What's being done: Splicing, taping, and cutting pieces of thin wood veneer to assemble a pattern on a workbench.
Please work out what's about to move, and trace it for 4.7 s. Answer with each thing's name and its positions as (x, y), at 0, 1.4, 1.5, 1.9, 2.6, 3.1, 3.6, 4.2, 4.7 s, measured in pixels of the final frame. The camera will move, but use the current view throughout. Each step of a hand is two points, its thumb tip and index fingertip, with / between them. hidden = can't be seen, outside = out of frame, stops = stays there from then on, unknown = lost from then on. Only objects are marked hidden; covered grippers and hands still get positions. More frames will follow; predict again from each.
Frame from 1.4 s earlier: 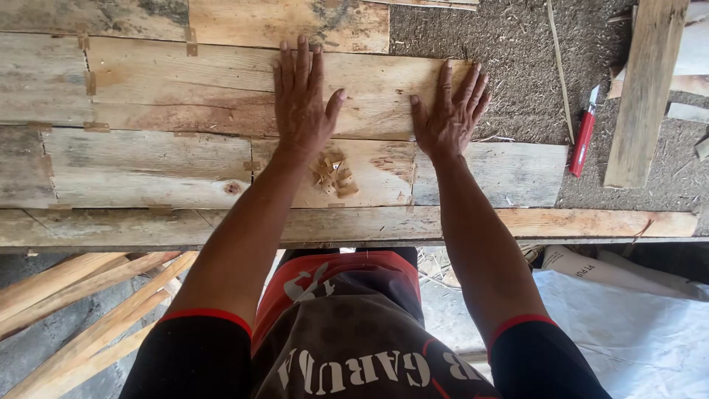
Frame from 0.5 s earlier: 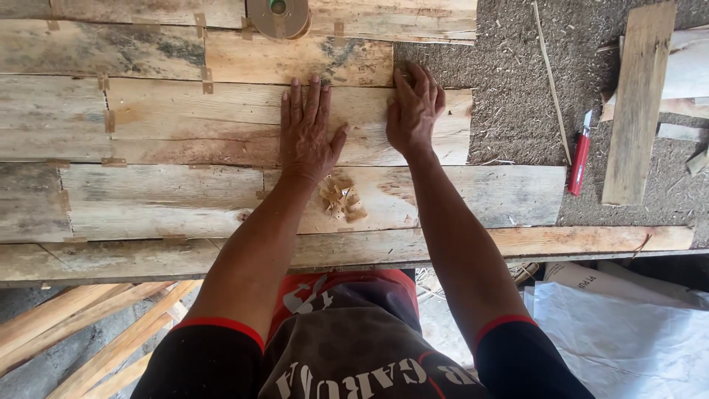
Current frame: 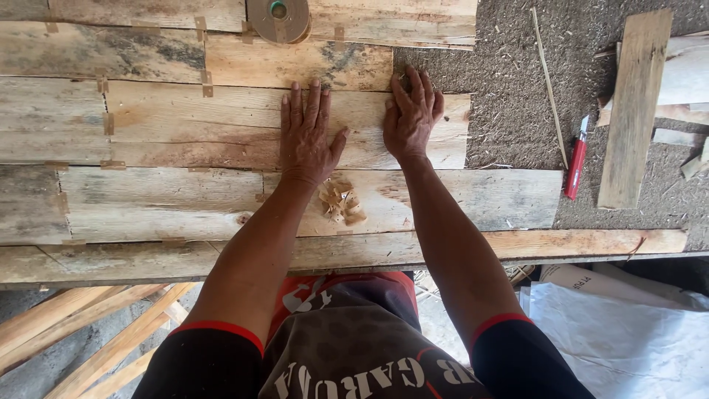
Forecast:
left hand: (348, 128)/(323, 87) (303, 104)/(286, 74) (275, 112)/(263, 85) (314, 164)/(314, 139) (313, 166)/(295, 135) (309, 163)/(296, 134) (350, 163)/(366, 137) (382, 166)/(377, 120) (364, 165)/(372, 119)
right hand: (391, 99)/(393, 76) (417, 165)/(437, 132) (415, 165)/(436, 132) (412, 163)/(433, 131) (414, 165)/(428, 131) (416, 166)/(426, 133) (416, 166)/(427, 134) (413, 166)/(425, 132) (420, 171)/(430, 137)

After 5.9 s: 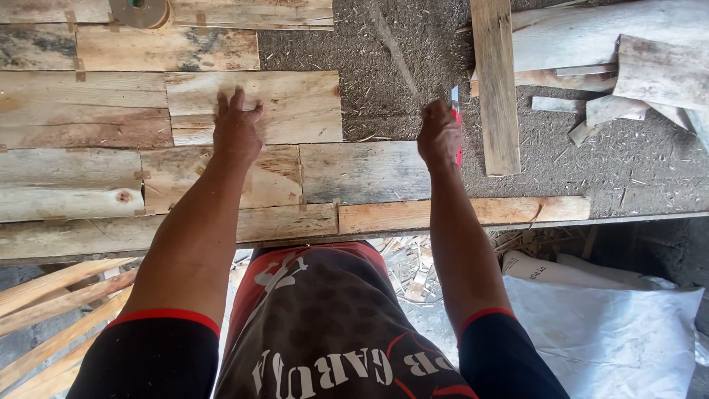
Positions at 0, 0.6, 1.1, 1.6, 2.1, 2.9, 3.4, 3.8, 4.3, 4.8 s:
thin wood sliver: (397, 55) (316, 145) hidden hidden hidden hidden hidden hidden hidden hidden
long narrow wooden slat: (495, 82) (495, 82) (495, 82) (495, 82) (486, 93) (273, 68) (265, 61) stops
left hand: (258, 144)/(265, 106) (251, 142)/(265, 106) (256, 142)/(267, 104) (253, 140)/(266, 103) (248, 130)/(269, 107) (251, 122)/(266, 102) (252, 119)/(261, 100) (254, 111)/(254, 99) (250, 115)/(256, 98) (247, 120)/(251, 95)
right hand: (431, 110)/(426, 118) (375, 129)/(374, 129) (544, 173)/(541, 173) (519, 168)/(539, 160) (517, 151)/(518, 150) (313, 119)/(317, 115) (331, 154)/(336, 140) (350, 200)/(355, 189) (305, 170)/(313, 153) (275, 150)/(298, 111)

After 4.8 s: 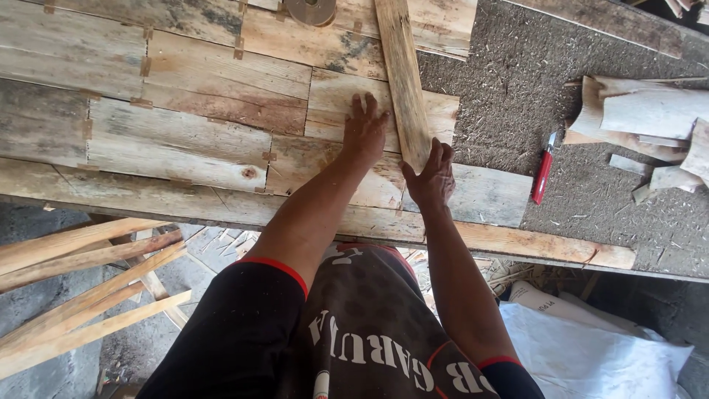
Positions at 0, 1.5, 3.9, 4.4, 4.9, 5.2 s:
long narrow wooden slat: (403, 81) (393, 98) stops
green cup with sponge: hidden hidden hidden (374, 137) (387, 141) (378, 140)
left hand: (377, 134)/(386, 112) (292, 136)/(281, 142) unknown
right hand: (401, 167)/(437, 137) (422, 196)/(421, 184) (409, 206)/(417, 194) (410, 193)/(421, 176) (402, 192)/(422, 173) (403, 194)/(427, 175)

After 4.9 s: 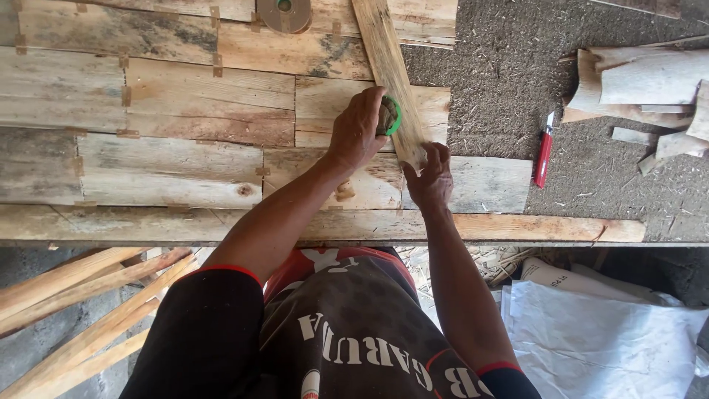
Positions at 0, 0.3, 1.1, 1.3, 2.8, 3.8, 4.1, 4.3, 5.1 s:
small brown tape piece: hidden hidden (331, 174) (343, 177) (366, 163) (370, 110) (371, 112) stops
left hand: (388, 139)/(384, 88) (367, 137)/(348, 87) (260, 212)/(251, 204) (272, 207)/(265, 200) (363, 165)/(357, 166) (360, 115)/(338, 97) (369, 113)/(332, 105) (369, 112)/(332, 104) (366, 111)/(354, 93)
right hand: (402, 166)/(422, 145) (404, 168)/(427, 147) (334, 172)/(340, 170) (348, 173)/(350, 173) (372, 165)/(375, 164) (376, 117)/(389, 111) (375, 118)/(389, 112) (379, 121)/(394, 116) (387, 118)/(400, 109)

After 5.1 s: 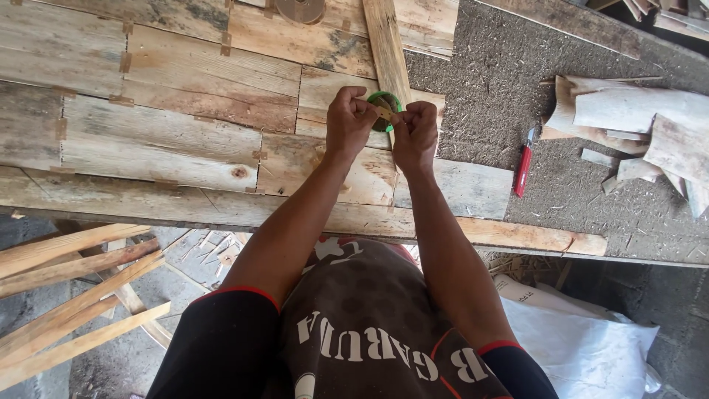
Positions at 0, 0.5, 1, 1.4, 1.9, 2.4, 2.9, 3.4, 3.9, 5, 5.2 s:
small brown tape piece: (383, 113) (375, 102) (374, 101) (334, 73) (306, 138) (299, 113) (300, 98) (294, 98) stops
left hand: (376, 107)/(365, 90) (372, 99)/(364, 75) (369, 96)/(366, 82) (333, 75)/(322, 69) (296, 141)/(287, 137) (280, 129)/(270, 125) (294, 132)/(281, 105) (296, 136)/(280, 95) stops
right hand: (396, 115)/(409, 107) (391, 138)/(389, 102) (386, 156)/(382, 105) (393, 151)/(383, 103) (312, 133)/(315, 130) (302, 111)/(301, 112) (297, 93)/(299, 93) (291, 95)/(293, 95) (289, 93)/(293, 89) (284, 89)/(302, 83) (283, 91)/(304, 84)

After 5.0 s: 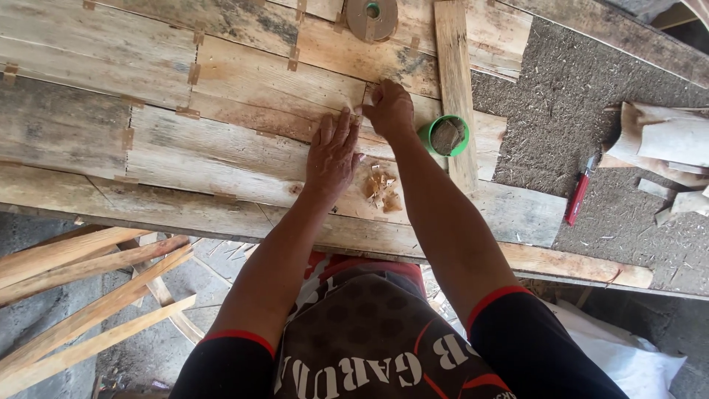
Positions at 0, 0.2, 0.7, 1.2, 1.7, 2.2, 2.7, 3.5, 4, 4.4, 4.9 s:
small brown tape piece: hidden hidden hidden hidden hidden hidden hidden hidden (399, 221) (400, 237) (422, 220)
left hand: (364, 158)/(356, 118) (367, 157)/(356, 116) (351, 151)/(352, 111) (339, 150)/(350, 119) (337, 147)/(357, 114) (337, 151)/(351, 119) (340, 147)/(352, 123) (328, 221)/(325, 204) (322, 247)/(320, 232) (400, 241)/(395, 227) (418, 219)/(410, 215)
right hand: (356, 109)/(377, 105) (357, 111)/(381, 107) (363, 118)/(377, 99) (358, 104)/(377, 102) (359, 107)/(377, 95) (359, 108)/(382, 101) (373, 137)/(381, 113) (406, 231)/(406, 224) (398, 226)/(399, 225) (404, 240)/(401, 236) (427, 225)/(428, 219)

